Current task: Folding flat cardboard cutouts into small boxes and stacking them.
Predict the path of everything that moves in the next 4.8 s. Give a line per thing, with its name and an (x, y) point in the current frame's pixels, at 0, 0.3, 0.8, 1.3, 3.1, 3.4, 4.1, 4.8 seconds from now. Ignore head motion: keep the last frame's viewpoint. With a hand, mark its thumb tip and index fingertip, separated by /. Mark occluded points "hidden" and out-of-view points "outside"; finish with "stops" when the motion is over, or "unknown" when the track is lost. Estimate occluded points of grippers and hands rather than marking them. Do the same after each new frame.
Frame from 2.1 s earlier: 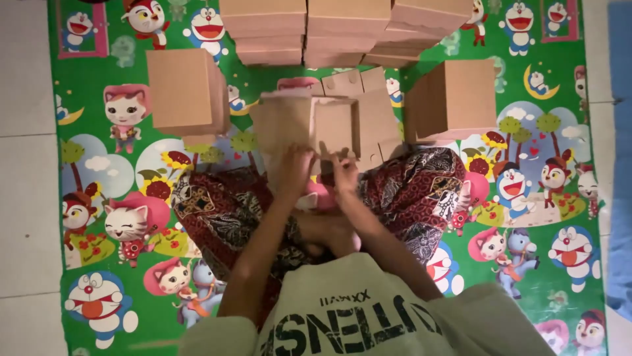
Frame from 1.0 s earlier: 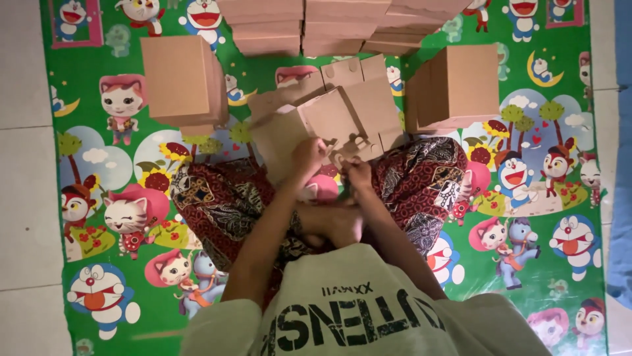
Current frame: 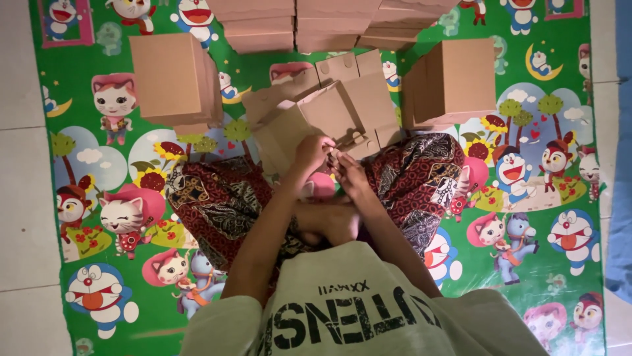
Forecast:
small brown cardboard box with hinged lid: (314, 124) (315, 123) (311, 121) (307, 126) (316, 121) (314, 123) (306, 144) (308, 145)
left hand: (333, 149)/(335, 144) (332, 149)/(335, 144) (332, 148)/(337, 145) (331, 153)/(327, 155) (321, 175)/(310, 155) (296, 176)/(298, 155) (344, 117)/(327, 105) (343, 146)/(342, 134)
right hand: (337, 152)/(337, 152) (337, 151)/(337, 151) (337, 168)/(335, 153) (358, 140)/(361, 132) (342, 143)/(344, 136) (370, 116)/(369, 118) (350, 127)/(347, 113) (350, 136)/(351, 135)

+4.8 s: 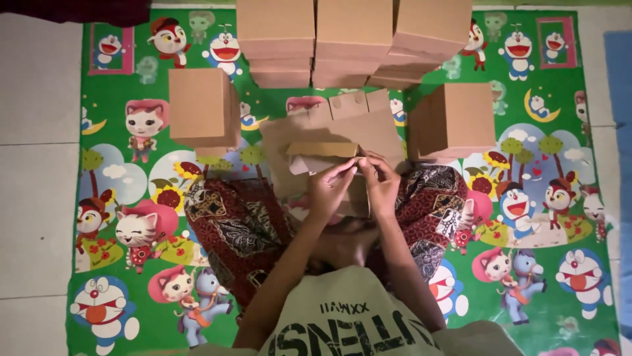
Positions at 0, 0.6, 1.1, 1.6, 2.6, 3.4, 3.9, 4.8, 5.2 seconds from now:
small brown cardboard box with hinged lid: (321, 168) (318, 169) (322, 162) (324, 162) (320, 180) (321, 185) (335, 172) (349, 178) (353, 169)
left hand: (353, 171)/(352, 161) (356, 175)/(350, 165) (350, 174)/(347, 177) (346, 177)/(346, 180) (291, 159)/(266, 136) (286, 184)/(285, 177) (303, 177)/(305, 173) (306, 202)/(308, 193) (308, 181)/(301, 195)
right hand: (360, 163)/(360, 161) (360, 173)/(360, 169) (346, 184)/(356, 174) (345, 186)/(350, 184) (353, 176)/(356, 174) (346, 176)/(359, 152) (304, 199)/(302, 170) (324, 205)/(326, 206) (331, 202)/(332, 204)

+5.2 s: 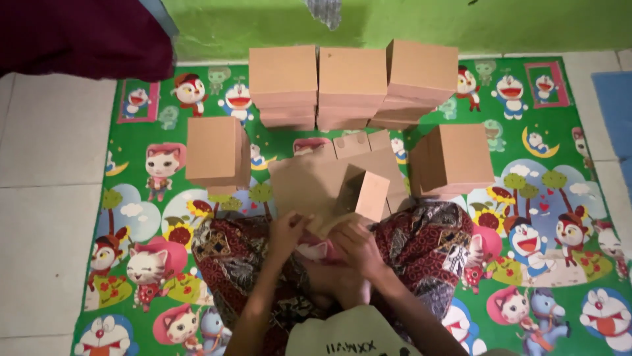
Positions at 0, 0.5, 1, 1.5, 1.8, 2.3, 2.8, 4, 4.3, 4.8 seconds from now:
small brown cardboard box with hinged lid: (354, 203) (358, 196) (361, 201) (356, 204) (358, 202) (359, 204) (362, 203) (362, 209) (351, 211) (328, 191)
left hand: (311, 215)/(304, 229) (328, 214)/(320, 217) (331, 228)/(324, 225) (330, 227)/(332, 223) (332, 233)/(337, 225) (328, 232)/(332, 229) (329, 234)/(334, 227) (326, 243)/(323, 235) (310, 232)/(313, 233) (316, 203)/(300, 193)
right hand: (333, 235)/(334, 238) (346, 227)/(347, 227) (345, 230)/(345, 232) (337, 236)/(343, 239) (337, 237)/(341, 238) (338, 236)/(344, 236) (338, 228)/(337, 229) (337, 235)/(336, 233) (385, 212)/(398, 182) (347, 221)/(363, 199)

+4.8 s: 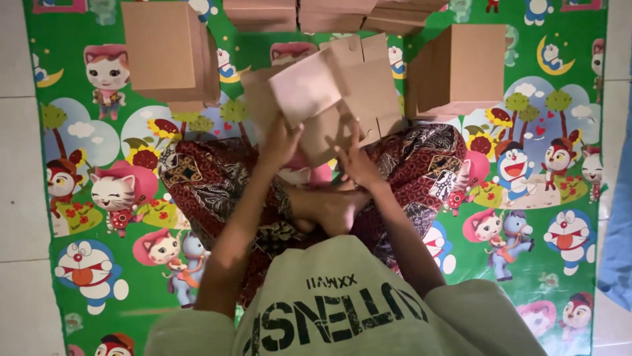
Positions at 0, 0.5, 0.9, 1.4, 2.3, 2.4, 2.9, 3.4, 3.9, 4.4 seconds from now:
small brown cardboard box with hinged lid: (316, 109) (313, 115) (315, 111) (317, 109) (321, 104) (318, 99) (318, 100) (312, 119) (311, 119) (310, 126)
left hand: (302, 123)/(283, 111) (298, 138)/(294, 134) (297, 139)/(285, 123) (301, 149)/(288, 124) (297, 68)/(291, 60) (301, 65)/(292, 50) (289, 90)/(285, 62) (287, 133)/(281, 102) (283, 139)/(283, 118) (289, 137)/(280, 124)
right hand: (337, 145)/(356, 118) (344, 136)/(346, 134) (345, 136)/(351, 131) (354, 130)/(350, 128) (357, 71)/(359, 62) (358, 67)/(357, 57) (355, 98)/(361, 65) (350, 126)/(346, 106) (335, 139)/(340, 121) (329, 145)/(339, 136)

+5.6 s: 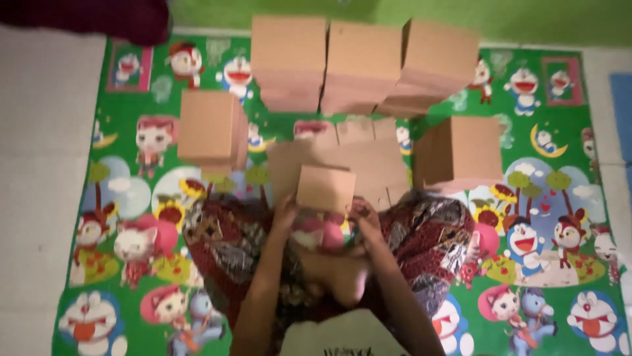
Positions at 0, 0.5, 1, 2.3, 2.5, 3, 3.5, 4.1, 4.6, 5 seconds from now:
small brown cardboard box with hinged lid: (325, 190) (324, 191) (330, 192) (500, 136) (495, 131) (489, 132) stops
flat brown cardboard cutout: (346, 158) (346, 158) (346, 158) (346, 158) (346, 158) (326, 173) (319, 174) (321, 162) (324, 152) (316, 154)
left hand: (303, 202)/(296, 196) (304, 202)/(297, 198) (305, 205)/(298, 202) (298, 204)/(302, 198) (299, 204)/(303, 198) (279, 200)/(266, 194) (280, 190)/(259, 179) (290, 191)/(259, 175) stops
right hand: (346, 211)/(352, 206) (345, 211)/(350, 204) (354, 213)/(355, 203) (488, 169)/(532, 169) (488, 162)/(522, 167) (397, 192)/(414, 174) (363, 191)/(394, 172) (363, 187)/(385, 163) (347, 194)/(352, 174) (352, 160)/(354, 137)

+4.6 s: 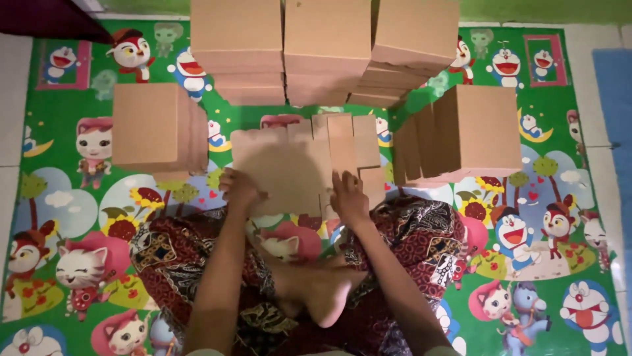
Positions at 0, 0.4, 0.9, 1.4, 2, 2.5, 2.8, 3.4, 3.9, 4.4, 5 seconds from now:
flat brown cardboard cutout: (298, 168) (290, 168) (272, 173) (273, 184) (243, 184) (236, 174) (229, 165) (234, 162) (246, 183) (262, 183) (265, 181)
left hand: (267, 193)/(224, 168) (269, 195)/(227, 170) (265, 192)/(222, 165) (268, 195)/(224, 165) (266, 196)/(223, 167) (264, 197)/(223, 167) (261, 197)/(222, 171) (260, 194)/(218, 171) (261, 197)/(224, 166) (261, 171)/(260, 158) (251, 147)/(253, 125)
right hand: (331, 193)/(336, 171) (334, 155)/(336, 129) (330, 179)/(338, 165) (342, 188)/(356, 181) (300, 190)/(307, 171) (263, 207)/(272, 181) (266, 209)/(272, 189) (276, 157)/(272, 141) (285, 210)/(287, 185) (288, 216)/(284, 190) (287, 217)/(283, 187)

